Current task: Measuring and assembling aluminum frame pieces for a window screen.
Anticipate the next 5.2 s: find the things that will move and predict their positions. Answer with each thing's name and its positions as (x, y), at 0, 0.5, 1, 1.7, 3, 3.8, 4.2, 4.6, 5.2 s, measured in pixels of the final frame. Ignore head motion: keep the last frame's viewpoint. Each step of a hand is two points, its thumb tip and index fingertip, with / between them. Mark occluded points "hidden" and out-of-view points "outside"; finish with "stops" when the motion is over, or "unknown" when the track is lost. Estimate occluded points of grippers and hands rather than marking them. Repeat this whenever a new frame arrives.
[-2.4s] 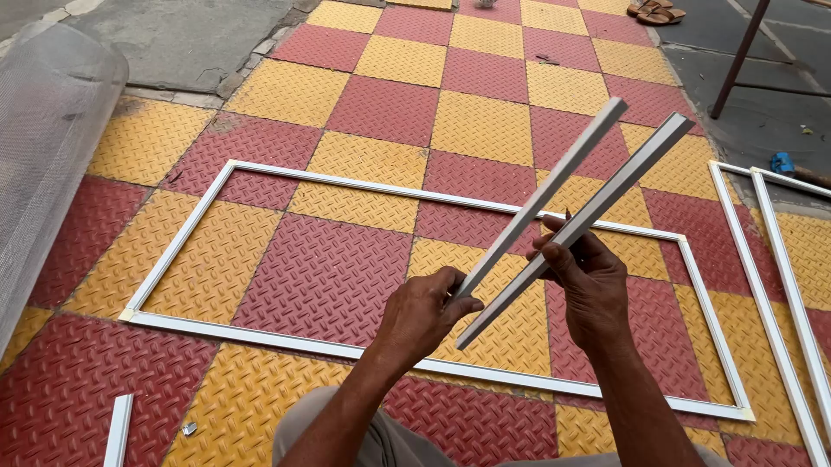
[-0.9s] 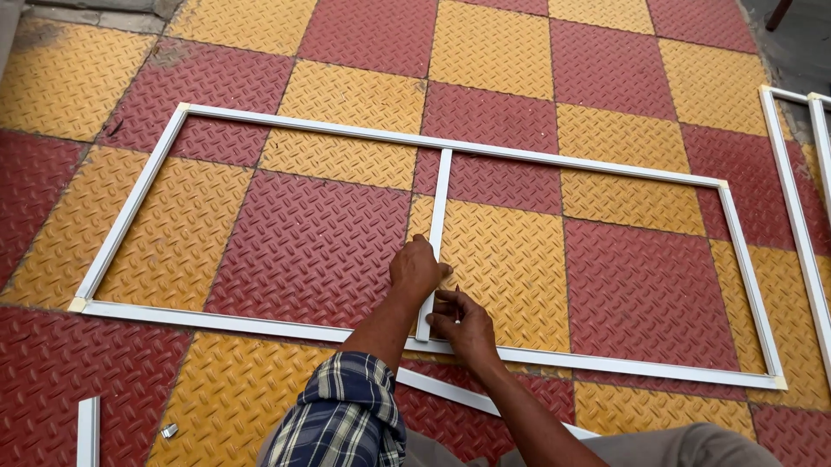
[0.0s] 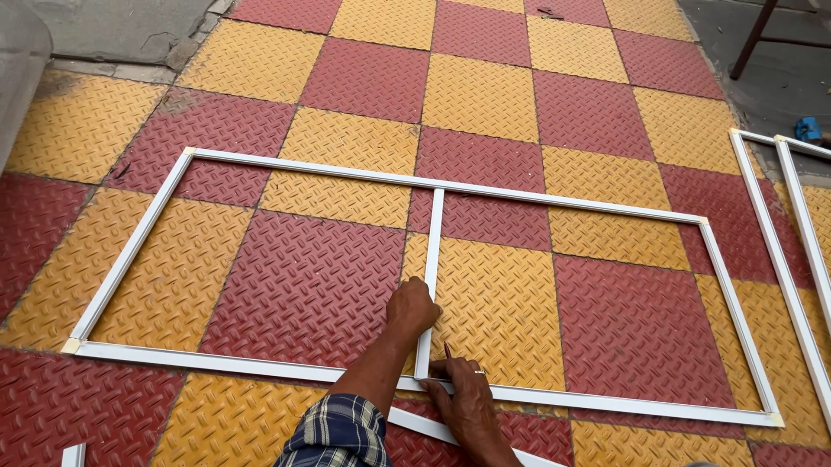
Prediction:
short white aluminum bar: (430, 283) (428, 281) (427, 286) (424, 274) (426, 282) (436, 243) (407, 199) (404, 197) (458, 221)
left hand: (439, 311)/(418, 293) (438, 310)/(418, 295) (439, 315)/(418, 299) (429, 300)/(415, 286) (434, 306)/(417, 289) (454, 267)/(436, 272) (418, 215)/(425, 222) (426, 213)/(421, 223) (465, 235)/(468, 242)
right hand: (423, 384)/(434, 371) (424, 382)/(435, 369) (424, 386)/(433, 373) (418, 390)/(431, 376) (424, 384)/(428, 379) (475, 352)/(477, 343) (467, 321)/(468, 314) (444, 340)/(449, 331) (481, 358)/(481, 338)

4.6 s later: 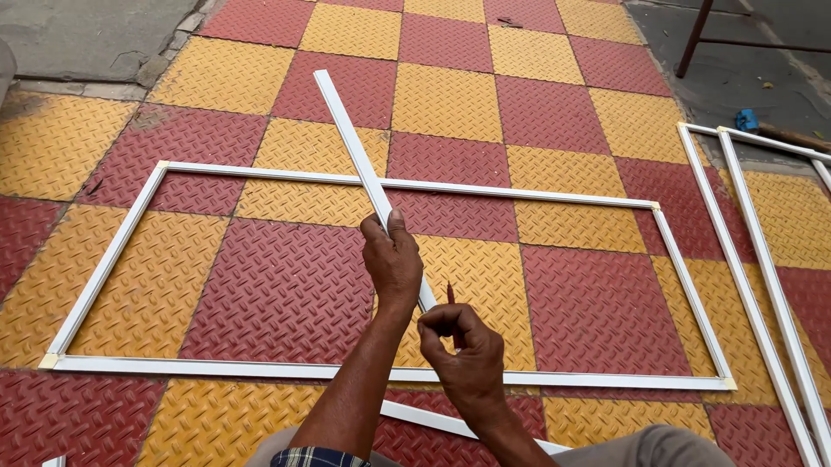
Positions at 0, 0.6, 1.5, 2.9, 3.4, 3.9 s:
short white aluminum bar: (377, 197) (429, 217) (412, 284) (683, 268) (683, 266) (674, 257)
left hand: (398, 211)/(394, 221) (436, 229)/(440, 236) (422, 299)/(405, 292) unknown
right hand: (425, 327)/(429, 319) (460, 341)/(459, 323) (418, 365)/(423, 350) (688, 277)/(695, 272) (690, 276)/(697, 271) (676, 270)/(686, 264)

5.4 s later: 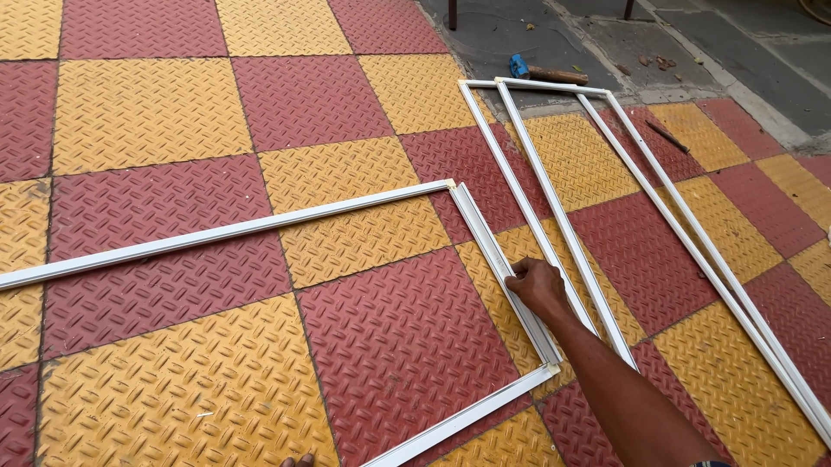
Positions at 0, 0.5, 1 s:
short white aluminum bar: (506, 270) (499, 268) (416, 267)
right hand: (506, 282)/(515, 272) (502, 284)/(511, 275) (412, 287)/(418, 278)

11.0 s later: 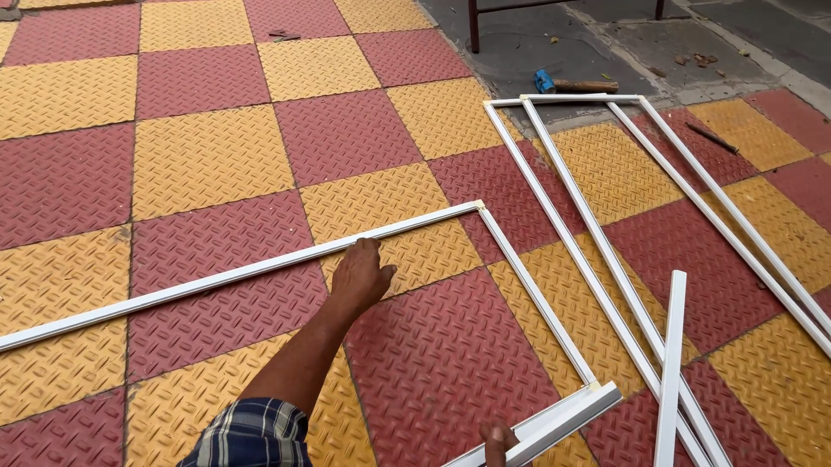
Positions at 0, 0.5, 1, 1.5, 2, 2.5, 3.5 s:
short white aluminum bar: (545, 436) (526, 446) (502, 459) outside (529, 356) (543, 296) (535, 281)
left hand: (396, 271)/(378, 249) (388, 249)/(355, 240) (392, 260)/(376, 240) (503, 417)/(491, 389) (394, 426)/(371, 399) outside outside

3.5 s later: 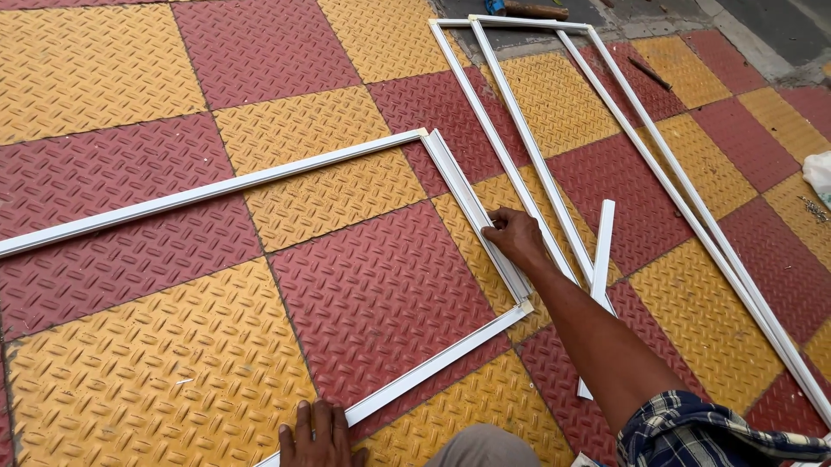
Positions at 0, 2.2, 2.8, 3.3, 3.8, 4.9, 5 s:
short white aluminum bar: (480, 214) hidden (373, 366) (461, 413) (362, 464) (523, 275) (552, 261)

